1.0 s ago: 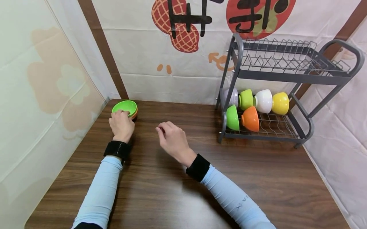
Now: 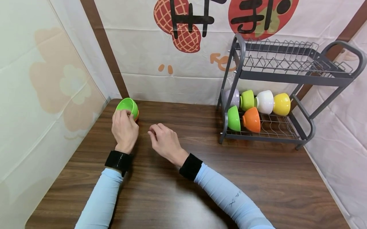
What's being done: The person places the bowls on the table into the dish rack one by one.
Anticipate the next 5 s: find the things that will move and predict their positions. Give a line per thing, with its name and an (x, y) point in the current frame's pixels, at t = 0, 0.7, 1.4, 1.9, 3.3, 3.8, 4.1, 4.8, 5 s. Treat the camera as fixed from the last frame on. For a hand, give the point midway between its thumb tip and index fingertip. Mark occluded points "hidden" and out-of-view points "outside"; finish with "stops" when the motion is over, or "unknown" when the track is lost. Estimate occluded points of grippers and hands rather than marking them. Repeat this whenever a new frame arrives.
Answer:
green plastic bowl: (127, 107) (147, 117) (162, 117) (171, 118) (191, 121) (203, 120) (217, 118) (239, 115) (242, 115)
left hand: (124, 115) (141, 122) (157, 123) (165, 124) (179, 126) (188, 118) (194, 120) (216, 125) (218, 125)
right hand: (143, 132) (152, 128) (169, 126) (175, 126) (189, 128) (203, 127) (219, 126) (239, 123) (244, 122)

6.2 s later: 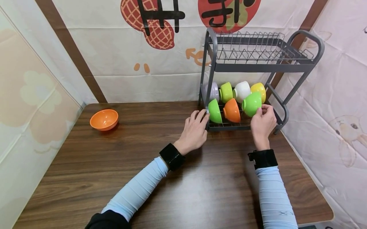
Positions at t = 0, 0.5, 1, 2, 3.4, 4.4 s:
green plastic bowl: (252, 104) (248, 109) stops
left hand: (199, 121) (199, 121) (199, 121) (199, 121) (180, 132) (117, 118)
right hand: (253, 107) (248, 109) (248, 110) (248, 112) (191, 121) (146, 132)

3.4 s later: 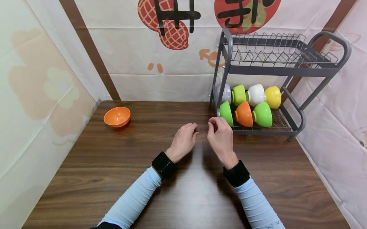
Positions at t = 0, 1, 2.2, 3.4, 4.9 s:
orange plastic bowl: (117, 117) (117, 117) (120, 119) (144, 120) (175, 120)
left hand: (190, 133) (130, 115) (118, 127) (146, 127) (174, 129)
right hand: (202, 122) (157, 130) (138, 135) (158, 127) (180, 126)

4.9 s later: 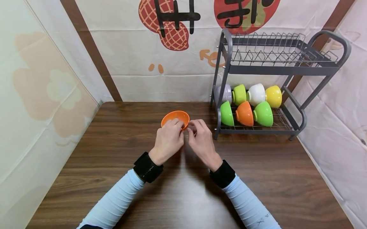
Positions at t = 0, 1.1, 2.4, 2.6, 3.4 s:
orange plastic bowl: (175, 120) (201, 112) (262, 106) (277, 103) (284, 111)
left hand: (174, 129) (183, 103) (212, 115) stops
right hand: (181, 126) (200, 117) (262, 110) (277, 108) (285, 111)

